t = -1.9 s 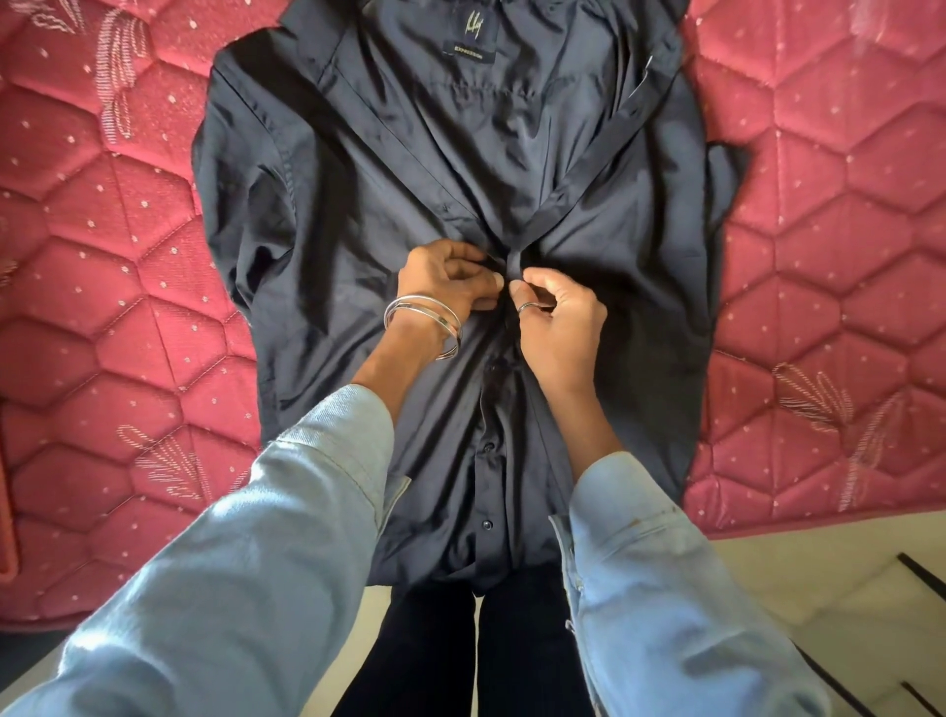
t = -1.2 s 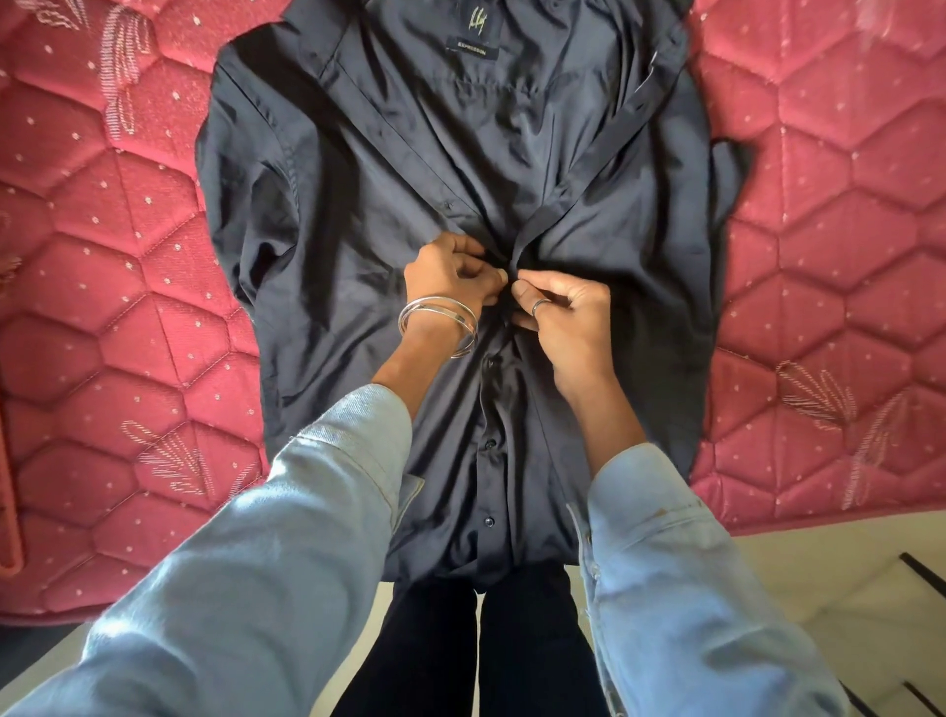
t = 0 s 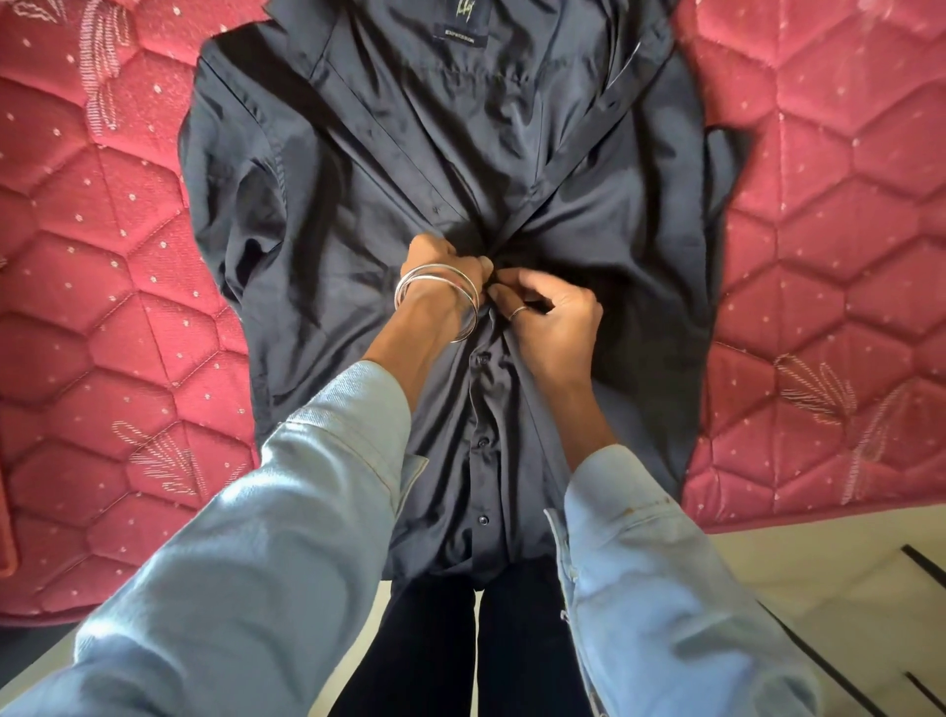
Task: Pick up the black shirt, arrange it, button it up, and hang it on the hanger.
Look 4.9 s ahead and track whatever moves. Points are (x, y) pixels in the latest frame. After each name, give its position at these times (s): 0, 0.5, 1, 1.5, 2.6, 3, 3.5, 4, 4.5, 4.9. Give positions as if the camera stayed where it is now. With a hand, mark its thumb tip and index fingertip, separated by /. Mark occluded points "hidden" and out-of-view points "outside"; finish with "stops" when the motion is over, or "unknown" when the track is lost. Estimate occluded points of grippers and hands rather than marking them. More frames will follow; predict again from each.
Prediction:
left hand: (492, 265)/(469, 267) (480, 245)/(460, 222) (421, 227)/(439, 200) (488, 183)/(484, 172) (484, 162)/(492, 161) (485, 169)/(493, 166) (500, 151)/(497, 160) (477, 160)/(479, 146) (485, 164)/(481, 150) (467, 164)/(491, 164)
right hand: (499, 288)/(501, 273) (509, 271)/(496, 269) (544, 214)/(543, 236) (536, 174)/(531, 176) (508, 167)/(509, 147) (518, 178)/(503, 179) (495, 178)/(499, 175) (501, 183)/(501, 175) (500, 199)/(499, 174) (491, 188)/(511, 173)

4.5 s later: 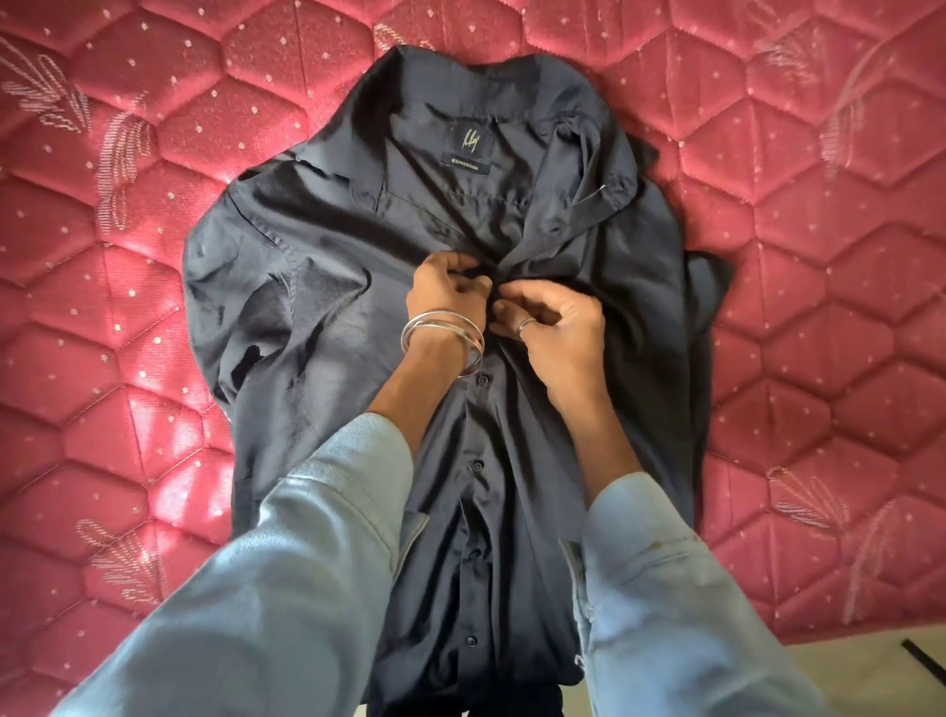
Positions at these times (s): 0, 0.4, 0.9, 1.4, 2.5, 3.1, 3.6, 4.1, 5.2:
left hand: (483, 277)/(480, 267) (466, 277)/(489, 280) (503, 295)/(498, 277) (494, 291)/(479, 260) (483, 292)/(477, 267) (496, 282)/(475, 285) (463, 292)/(473, 295) (491, 289)/(495, 287) (414, 290)/(375, 272)
right hand: (498, 312)/(498, 291) (489, 304)/(509, 287) (528, 305)/(529, 296) (521, 292)/(529, 276) (496, 307)/(508, 289) (502, 323)/(511, 283) (507, 314)/(490, 282) (517, 333)/(505, 300) (580, 315)/(601, 299)

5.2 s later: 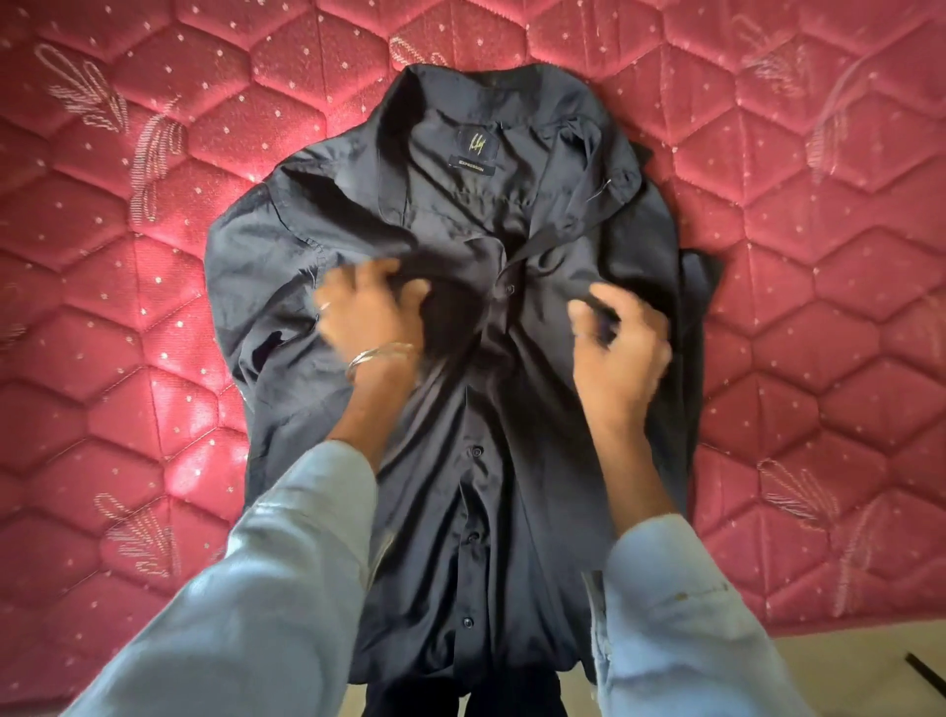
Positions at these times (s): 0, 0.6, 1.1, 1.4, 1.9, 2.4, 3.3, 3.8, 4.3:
black shirt: (476, 396) (462, 430) (461, 464) (458, 459) (456, 487) (459, 467) (566, 384) stops
left hand: (421, 280)/(385, 263) (153, 392)/(140, 416) (415, 484)/(409, 424) (403, 417)/(366, 410) (417, 182)/(405, 153) (398, 102)/(384, 101) outside outside outside
right hand: (577, 304)/(597, 290) (698, 394)/(691, 423) (501, 374)/(531, 359) (527, 355)/(529, 371) (588, 223)/(584, 213) (624, 180)/(629, 167) (154, 447)/(111, 439) outside outside

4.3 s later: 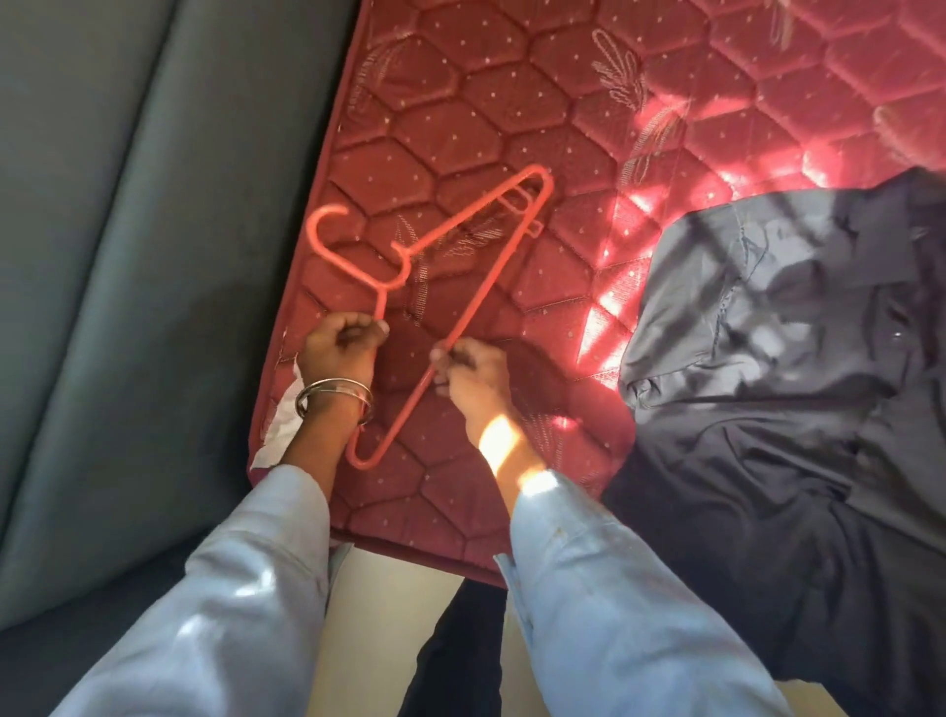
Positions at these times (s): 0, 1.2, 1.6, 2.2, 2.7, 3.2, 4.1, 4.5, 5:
black shirt: (806, 444) (737, 472) (738, 467) (807, 469) (887, 447) (885, 427) (865, 475) (897, 450) (873, 414)
orange plastic hanger: (421, 296) outside outside outside outside outside stops
left hand: (380, 330)/(375, 326) outside/(919, 196) (883, 228)/(860, 215) (854, 163)/(831, 170) outside (862, 216)/(812, 208) (800, 429)/(818, 371) (884, 247)/(850, 212) (931, 169)/(903, 158)
right hand: (424, 361)/(421, 356) outside outside outside outside outside (911, 470)/(900, 466) outside outside

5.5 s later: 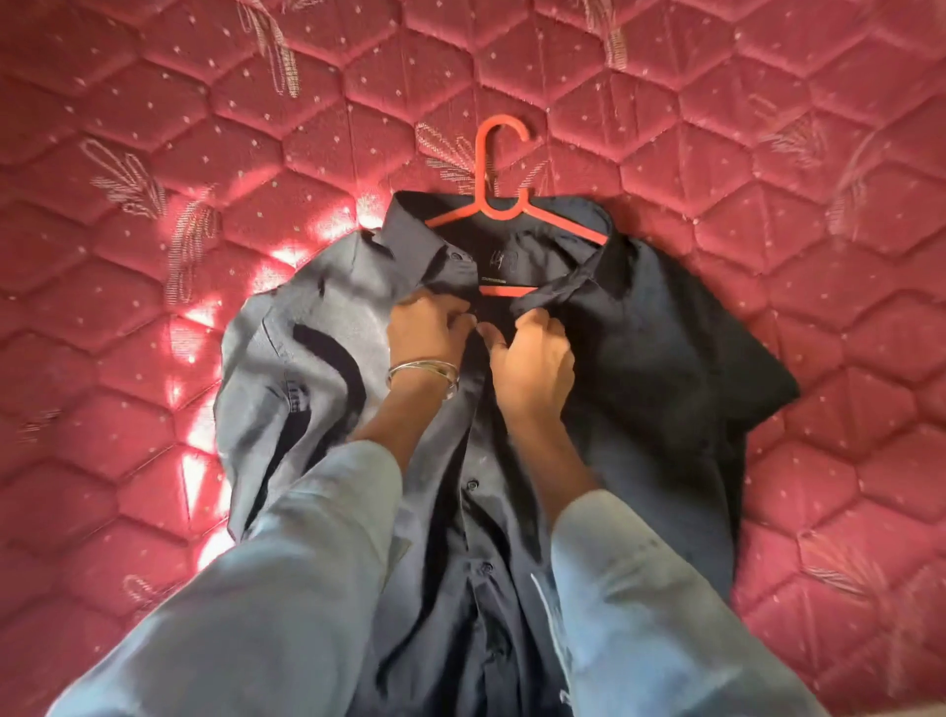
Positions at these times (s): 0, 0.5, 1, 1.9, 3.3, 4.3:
left hand: (468, 315)/(463, 303) (485, 313)/(487, 312) (486, 318)/(493, 318) (482, 308)/(469, 315) (477, 324)/(490, 324) (516, 267)/(523, 250)
right hand: (492, 317)/(529, 317) (503, 329)/(503, 310) (505, 321)/(504, 313) (498, 334)/(498, 332) (495, 334)/(501, 339) (548, 291)/(529, 287)

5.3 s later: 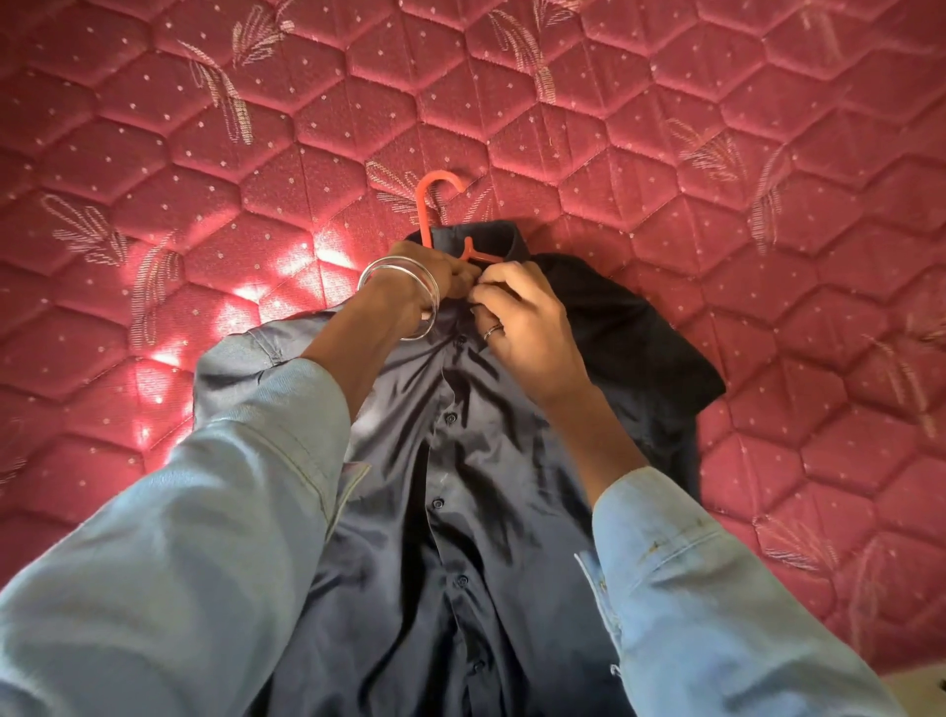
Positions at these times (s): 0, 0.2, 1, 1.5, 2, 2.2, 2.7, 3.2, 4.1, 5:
black shirt: (448, 495) (445, 497) (447, 498) (446, 497) (445, 498) (446, 498) (446, 498) (446, 499) (438, 509) outside
orange plastic hanger: (455, 245) (455, 245) (455, 245) (455, 245) (455, 245) (455, 245) (455, 245) (455, 245) (447, 268) hidden
right hand: (495, 300)/(482, 295) (486, 292)/(483, 292) (500, 294)/(486, 298) (490, 282)/(500, 264) (475, 311)/(482, 301) (484, 309)/(485, 300) (475, 306)/(479, 299) (467, 313)/(478, 313) (469, 273)/(461, 258) unknown

